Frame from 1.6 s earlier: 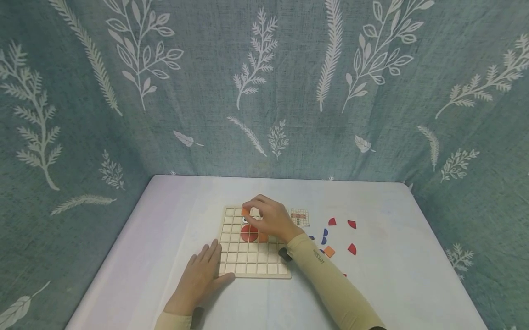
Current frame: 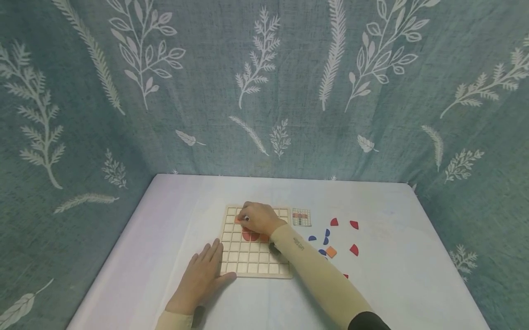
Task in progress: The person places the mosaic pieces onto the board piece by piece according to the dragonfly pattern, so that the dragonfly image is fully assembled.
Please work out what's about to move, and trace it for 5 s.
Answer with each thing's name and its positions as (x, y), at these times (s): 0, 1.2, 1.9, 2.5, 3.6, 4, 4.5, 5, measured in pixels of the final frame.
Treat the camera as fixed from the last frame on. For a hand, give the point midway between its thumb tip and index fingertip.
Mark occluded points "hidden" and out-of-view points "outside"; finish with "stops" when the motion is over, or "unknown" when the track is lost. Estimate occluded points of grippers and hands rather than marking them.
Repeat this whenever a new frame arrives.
right hand: (232, 220) (257, 236) (256, 236) (257, 237) (309, 234) (324, 248) stops

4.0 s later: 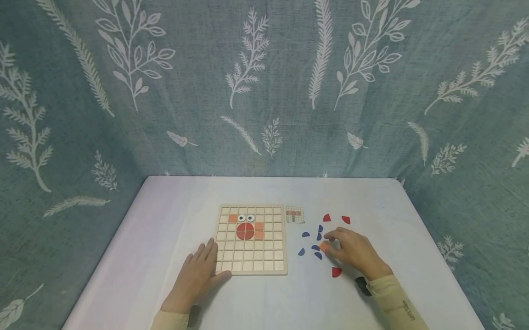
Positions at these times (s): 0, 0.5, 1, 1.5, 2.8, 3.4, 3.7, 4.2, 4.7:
orange square tile: (324, 247) (324, 247) (324, 246) (300, 238) (230, 226) stops
right hand: (317, 244) (315, 247) (316, 246) (293, 238) (224, 224) (224, 218) stops

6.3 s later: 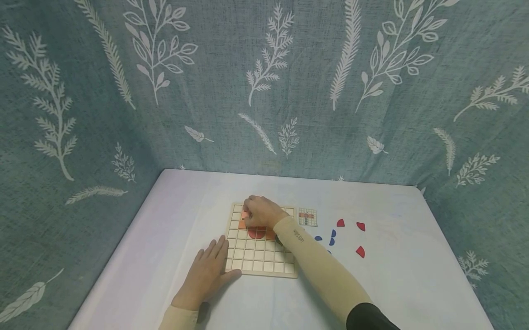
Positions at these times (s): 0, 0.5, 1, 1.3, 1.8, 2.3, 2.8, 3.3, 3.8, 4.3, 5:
orange square tile: (246, 215) (244, 226) (242, 232) stops
right hand: (240, 216) (237, 226) (238, 233) (236, 233) (235, 227) (236, 227) (255, 222) (296, 218) (332, 215) (334, 223) (331, 226)

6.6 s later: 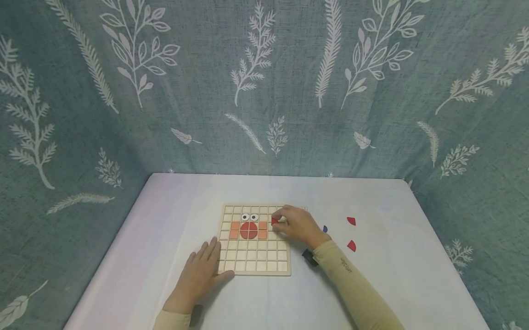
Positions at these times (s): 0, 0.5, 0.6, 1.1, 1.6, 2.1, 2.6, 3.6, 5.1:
red quarter-circle tile: (352, 246) (352, 246) (352, 246) (352, 246) (352, 246) (352, 246) (352, 246) (350, 243) (294, 233)
right hand: (267, 222) (263, 224) (263, 224) (262, 226) (264, 224) (294, 218) (342, 227) (341, 245) (285, 233)

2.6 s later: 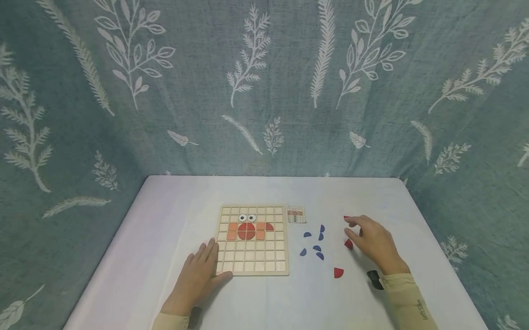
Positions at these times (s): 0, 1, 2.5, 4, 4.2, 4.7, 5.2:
red quarter-circle tile: (349, 244) (347, 242) (291, 233) (271, 232) (271, 233) stops
right hand: (338, 226) (338, 244) (283, 233) (261, 234) stops

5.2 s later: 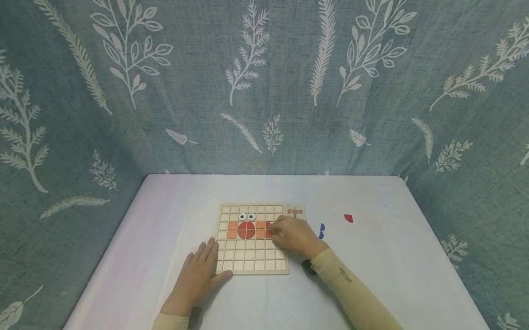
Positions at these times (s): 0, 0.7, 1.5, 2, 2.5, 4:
red quarter-circle tile: (349, 218) (349, 218) (349, 218) (348, 222) (346, 223) (261, 214)
right hand: (264, 233) (327, 213) (338, 217) (341, 221) (339, 225) (255, 215)

